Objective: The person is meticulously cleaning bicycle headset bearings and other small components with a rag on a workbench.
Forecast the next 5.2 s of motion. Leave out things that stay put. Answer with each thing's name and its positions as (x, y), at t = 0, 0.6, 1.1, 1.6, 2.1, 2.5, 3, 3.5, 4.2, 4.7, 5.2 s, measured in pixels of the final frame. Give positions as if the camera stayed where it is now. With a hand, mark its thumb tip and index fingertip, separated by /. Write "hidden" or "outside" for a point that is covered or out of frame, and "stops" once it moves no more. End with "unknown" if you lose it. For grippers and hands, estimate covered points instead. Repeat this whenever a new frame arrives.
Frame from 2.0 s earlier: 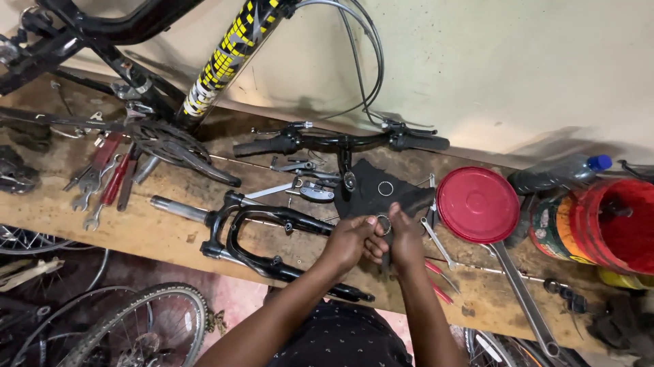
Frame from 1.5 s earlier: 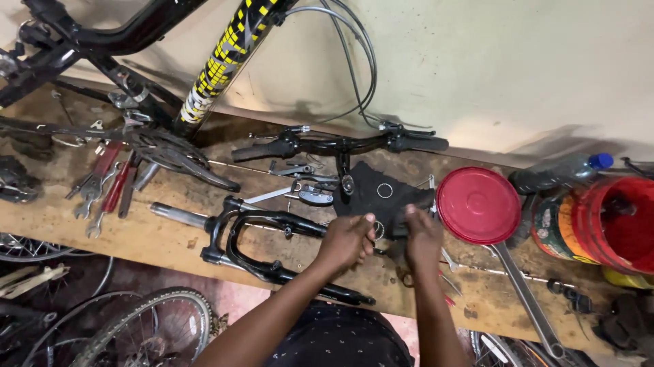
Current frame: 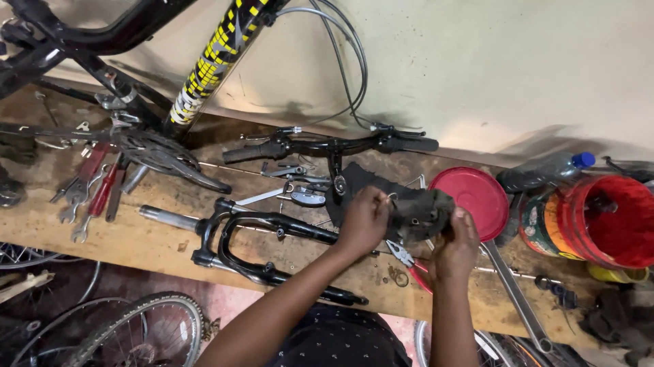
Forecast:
dirty olive-grey rag: (419, 214) (387, 200) (377, 195) (367, 215) (356, 219) (369, 215) (378, 217) (351, 227) (345, 230) (339, 230) (348, 228)
silver caged bearing ring: (391, 200) (342, 184) (322, 178) (348, 194) (351, 199) (352, 203) (356, 219) (349, 202) (342, 198) (336, 194) (348, 198)
left hand: (387, 205)/(385, 204) (333, 186)/(334, 190) (311, 177)/(312, 180) (341, 191)/(339, 193) (340, 193)/(344, 193) (345, 197)/(350, 199) (349, 204)/(353, 207) (340, 203)/(347, 196) (335, 201)/(346, 191) (330, 195)/(338, 182) (337, 197)/(343, 188)
right hand: (458, 214)/(452, 207) (412, 213)/(419, 194) (394, 204)/(398, 176) (372, 199)/(374, 190) (360, 199)/(356, 204) (364, 208)/(370, 191) (380, 196)/(371, 205) (358, 200)/(357, 206) (342, 206)/(341, 210) (338, 202)/(339, 207) (364, 199)/(360, 206)

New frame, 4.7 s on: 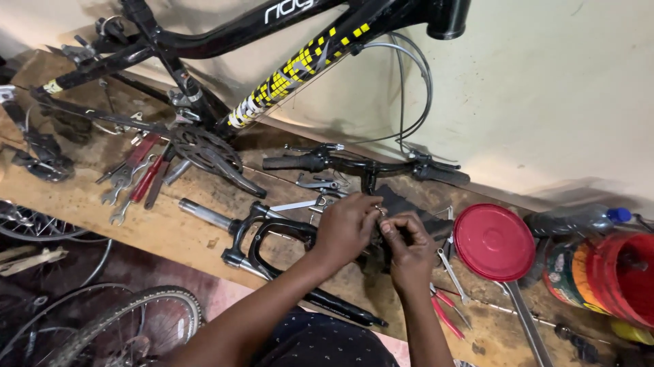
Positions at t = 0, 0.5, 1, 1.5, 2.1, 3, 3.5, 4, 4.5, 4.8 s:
dirty olive-grey rag: (380, 248) (384, 247) (384, 245) (387, 252) (375, 229) (381, 207) (382, 235) (385, 241) (404, 266) (404, 280)
silver caged bearing ring: (380, 213) (389, 218) (386, 214) (383, 227) (339, 183) hidden hidden hidden (383, 254) (377, 247)
left hand: (374, 213)/(382, 202) (380, 215)/(385, 208) (376, 220)/(382, 225) (372, 218)/(380, 232) (328, 179)/(338, 183) (376, 209)/(391, 211) (370, 203)/(378, 221) (378, 211)/(381, 230) (378, 253)/(379, 254) (375, 249)/(376, 250)
right hand: (383, 221)/(382, 226) (403, 222)/(399, 227) (399, 218)/(392, 218) (404, 220)/(392, 235) (411, 245)/(403, 248) (390, 207)/(384, 204) (383, 219)/(377, 213) (386, 227)/(382, 233) (427, 252)/(419, 255) (417, 250)/(419, 248)

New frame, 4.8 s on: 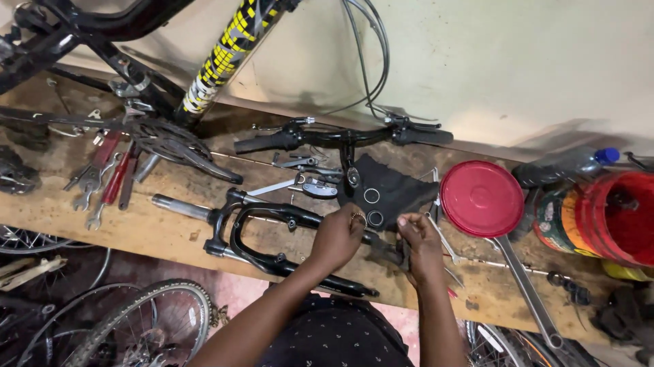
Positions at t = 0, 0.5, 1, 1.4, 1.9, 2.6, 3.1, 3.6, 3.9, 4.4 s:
dirty olive-grey rag: (390, 251) (383, 238) (402, 239) (415, 230) (379, 231) (397, 232) (411, 233) (370, 247) (385, 241) (393, 235)
black cloth: (388, 192) (388, 192) (388, 192) (388, 192) (388, 192) (390, 182) (378, 209) (339, 215) (325, 212) (330, 212)
silver caged bearing ring: (359, 221) (369, 207) (366, 205) (369, 198) (362, 197) hidden hidden (369, 203) (371, 197) (358, 201)
silver caged bearing ring: (372, 196) (372, 196) (372, 196) (372, 196) (372, 196) (371, 194) (369, 198) (366, 204) (367, 198) (347, 199)
black headset race ring: (375, 218) (378, 216) (391, 200) (415, 167) stops
left hand: (357, 224)/(358, 224) (367, 207)/(369, 208) (363, 207)/(367, 203) (369, 203)/(367, 195) (365, 213)/(352, 201) (350, 211)/(336, 203) (358, 208)/(352, 206) (349, 201)/(348, 193) (313, 192)/(330, 187) (316, 193)/(329, 189)
right hand: (401, 219)/(404, 217) (379, 223)/(383, 212) (395, 203)/(403, 204) (414, 168)/(423, 173) (371, 208)/(373, 196) (370, 205)/(377, 200) (430, 193)/(428, 191) (374, 208)/(371, 205) (380, 205)/(377, 200) (361, 208)/(362, 204)

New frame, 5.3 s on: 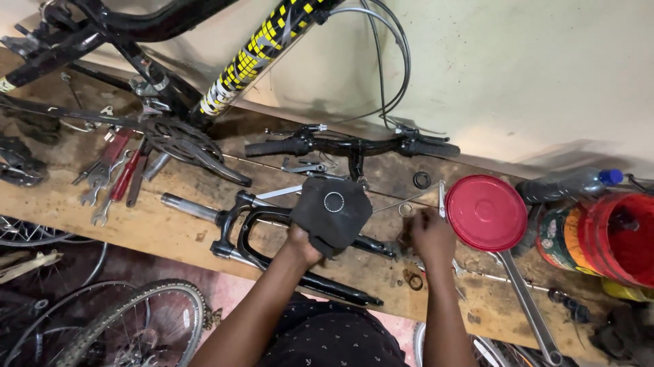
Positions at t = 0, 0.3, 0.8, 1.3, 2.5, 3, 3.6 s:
black cloth: (332, 212) (343, 211) (351, 215) (352, 213) (348, 223) (359, 229) (355, 222)
silver caged bearing ring: (334, 202) (347, 205) (354, 212) (369, 208) hidden (377, 216) hidden
left hand: (319, 199)/(328, 193) (332, 199)/(338, 192) (337, 204)/(341, 196) (346, 214)/(349, 206) (347, 226)/(350, 221) (357, 227)/(361, 225) (363, 213)/(364, 214)
right hand: (417, 213)/(420, 214) (366, 215)/(361, 207) (385, 220)/(378, 213) (380, 214)/(377, 220) (377, 222)/(368, 230) (385, 220)/(378, 224) (379, 234)/(379, 222)

